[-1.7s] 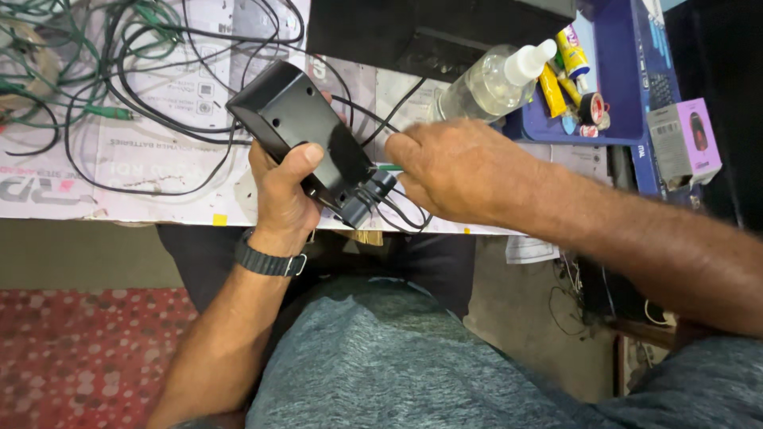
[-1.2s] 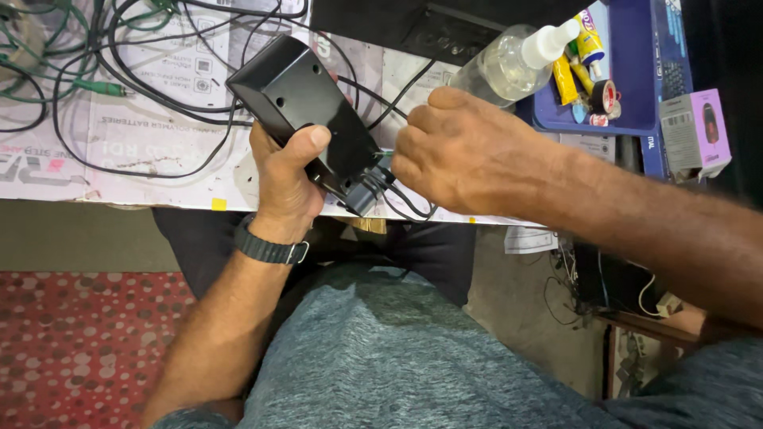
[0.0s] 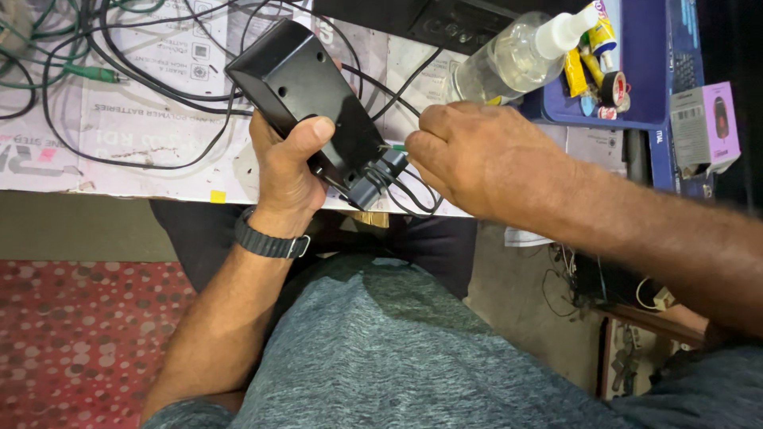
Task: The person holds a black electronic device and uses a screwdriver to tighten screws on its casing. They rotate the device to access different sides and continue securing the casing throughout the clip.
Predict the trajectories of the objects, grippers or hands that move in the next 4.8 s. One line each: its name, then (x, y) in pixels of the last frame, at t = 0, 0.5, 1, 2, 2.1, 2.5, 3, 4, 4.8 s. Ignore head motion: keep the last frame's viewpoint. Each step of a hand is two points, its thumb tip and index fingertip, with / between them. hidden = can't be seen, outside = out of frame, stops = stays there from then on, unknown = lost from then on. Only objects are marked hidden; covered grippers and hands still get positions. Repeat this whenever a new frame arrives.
small black speaker: (312, 110) (313, 111) (314, 110) (316, 104) (305, 100) (303, 105) (310, 119) (310, 104) (293, 98)
green screwdriver: (398, 148) (395, 153) (400, 152) (410, 149) (447, 143) (462, 137) (458, 125) stops
left hand: (325, 125)/(319, 74) (326, 124)/(324, 75) (328, 124)/(318, 75) (328, 121)/(318, 73) (320, 121)/(312, 71) (318, 123)/(313, 60) (298, 135)/(292, 77) (319, 112)/(316, 67) (319, 102)/(309, 75)
right hand: (417, 168)/(421, 149) (427, 176)/(422, 159) (422, 159)/(412, 142) (441, 166)/(446, 156) (489, 158)/(485, 146) (474, 154)/(480, 137) (559, 179)/(560, 160) (457, 191)/(459, 184) (343, 163)/(335, 131)

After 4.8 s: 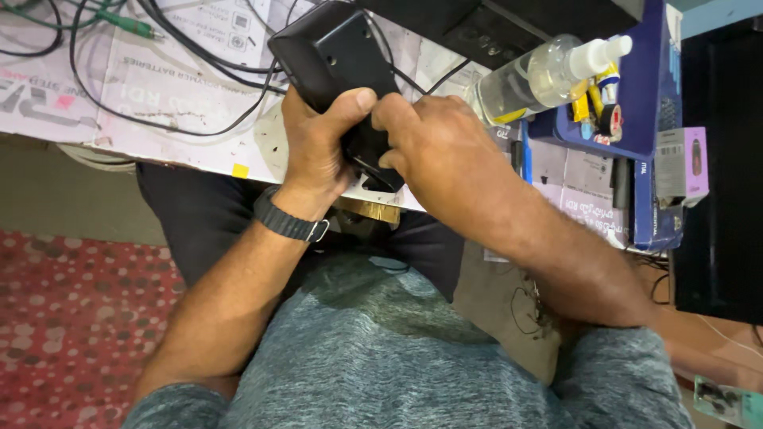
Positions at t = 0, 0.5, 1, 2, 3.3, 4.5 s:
small black speaker: (340, 86) (350, 86) (357, 83) (375, 103) (357, 93) (374, 107)
left hand: (368, 93)/(357, 65) (357, 86)/(355, 49) (358, 101)/(356, 50) (379, 108)/(382, 66) (350, 95)/(360, 64) (382, 98)/(375, 65)
right hand: (382, 157)/(384, 125) (570, 161)/(578, 147) (559, 173)/(559, 162) (402, 52)/(407, 39) (557, 181)/(559, 168) (560, 170)/(563, 167)

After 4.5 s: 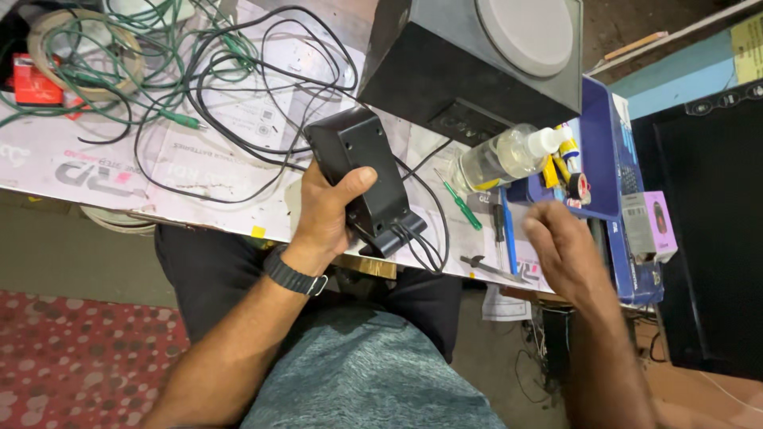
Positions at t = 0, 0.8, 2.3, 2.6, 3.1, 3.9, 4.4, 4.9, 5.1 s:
small black speaker: (364, 179) (368, 175) (362, 188) (360, 186) (355, 192) (348, 194) stops
green screwdriver: (460, 203) hidden (488, 210) (418, 216) stops
black-handled screwdriver: (498, 229) hidden hidden (496, 228) (524, 210) (394, 244) (441, 233) (425, 235) (419, 232)
left hand: (370, 172)/(364, 146) (376, 169)/(365, 127) (365, 182)/(376, 160) (362, 182)/(372, 156) (358, 189)/(368, 160) (347, 187)/(356, 166) stops
right hand: (527, 225)/(530, 223) (362, 143)/(360, 135) (493, 228)/(493, 208) (492, 215)/(500, 210) (515, 228)/(519, 203) (392, 249)/(413, 228) (437, 239)/(467, 218) (415, 238)/(438, 218) (415, 237)/(432, 218)

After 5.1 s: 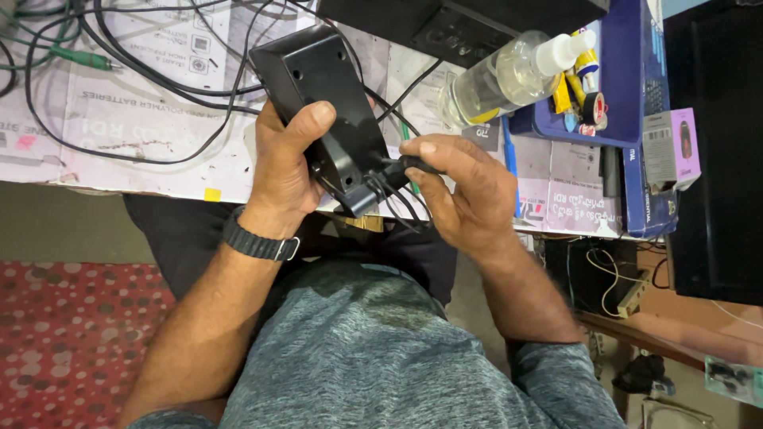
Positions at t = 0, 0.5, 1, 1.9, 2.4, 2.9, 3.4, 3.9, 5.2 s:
black-handled screwdriver: (412, 164) (424, 151) (425, 162) (422, 165) (422, 163) (423, 163) (410, 166) (406, 173) (421, 162)
left hand: (327, 109)/(337, 83) (330, 109)/(331, 83) (335, 110)/(332, 82) (339, 118)/(340, 86) stops
right hand: (409, 170)/(428, 145) (411, 156)/(435, 131) (428, 163)/(440, 141) (405, 169)/(438, 139) (407, 167)/(435, 134) (409, 163)/(438, 141) (419, 161)/(432, 146) (416, 171)/(422, 151) (408, 165)/(432, 147)

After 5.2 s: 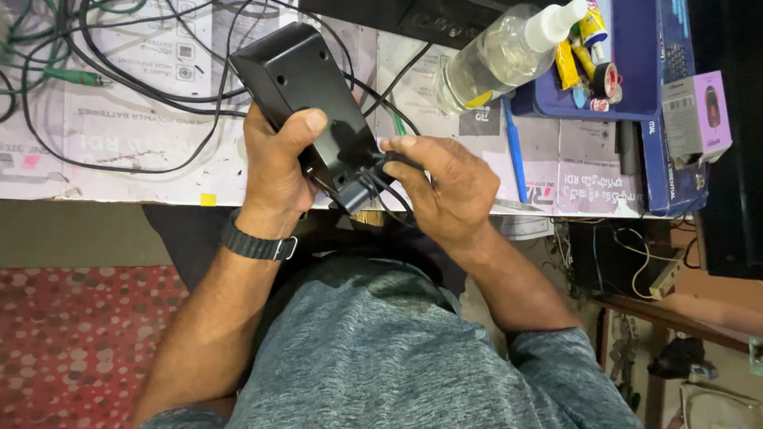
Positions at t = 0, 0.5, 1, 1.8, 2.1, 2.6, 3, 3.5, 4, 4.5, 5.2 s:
small black speaker: (310, 113) (314, 118) (312, 117) (316, 120) (317, 125) (319, 125) (315, 123) (316, 124) (319, 129) (321, 131) (326, 126)
black-handled screwdriver: (401, 158) (396, 164) (406, 162) (384, 166) (402, 164) (446, 150) (431, 171) (391, 165) (387, 173) (385, 174) (389, 162)
left hand: (319, 121)/(323, 87) (321, 121)/(322, 86) (318, 117)/(317, 84) (325, 124)/(315, 91) (326, 127)/(315, 96) (325, 129)/(316, 91) (320, 129)/(319, 95) (321, 127)/(318, 91) (325, 126)/(326, 96) (328, 128)/(325, 100) (335, 127)/(320, 90)
right hand: (390, 162)/(408, 142) (399, 160)/(401, 136) (394, 161)/(408, 126) (406, 184)/(393, 157) (405, 181)/(407, 154) (442, 159)/(457, 143) (421, 174)/(433, 164) (410, 187)/(397, 164) (418, 195)/(406, 176) (417, 193)/(406, 172) (398, 177)/(406, 159)

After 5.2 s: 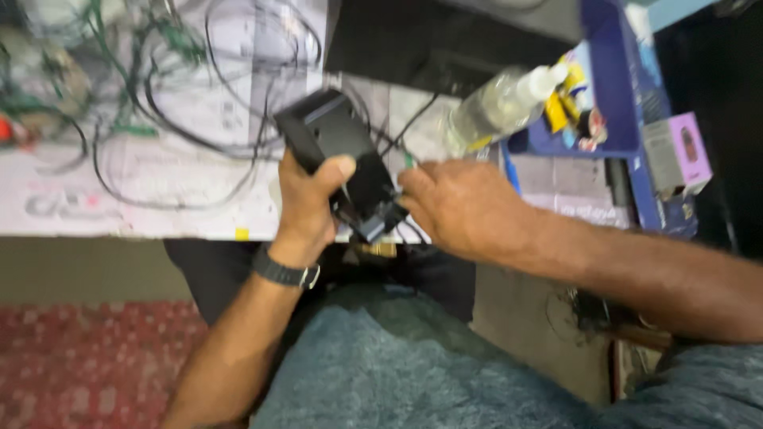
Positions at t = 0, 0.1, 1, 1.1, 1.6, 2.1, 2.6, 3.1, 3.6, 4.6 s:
black-handled screwdriver: (398, 193) (401, 188) (428, 129) (424, 124) (394, 115) (361, 106) (367, 108) (372, 104) stops
right hand: (407, 206)/(414, 190) (413, 202)/(419, 190) (407, 135)/(416, 121) (402, 133)/(414, 118) (382, 124)/(381, 104) (387, 122)/(358, 106) (373, 121)/(366, 101) (379, 112)/(370, 84) (371, 102)/(367, 84) (383, 110)/(373, 84)

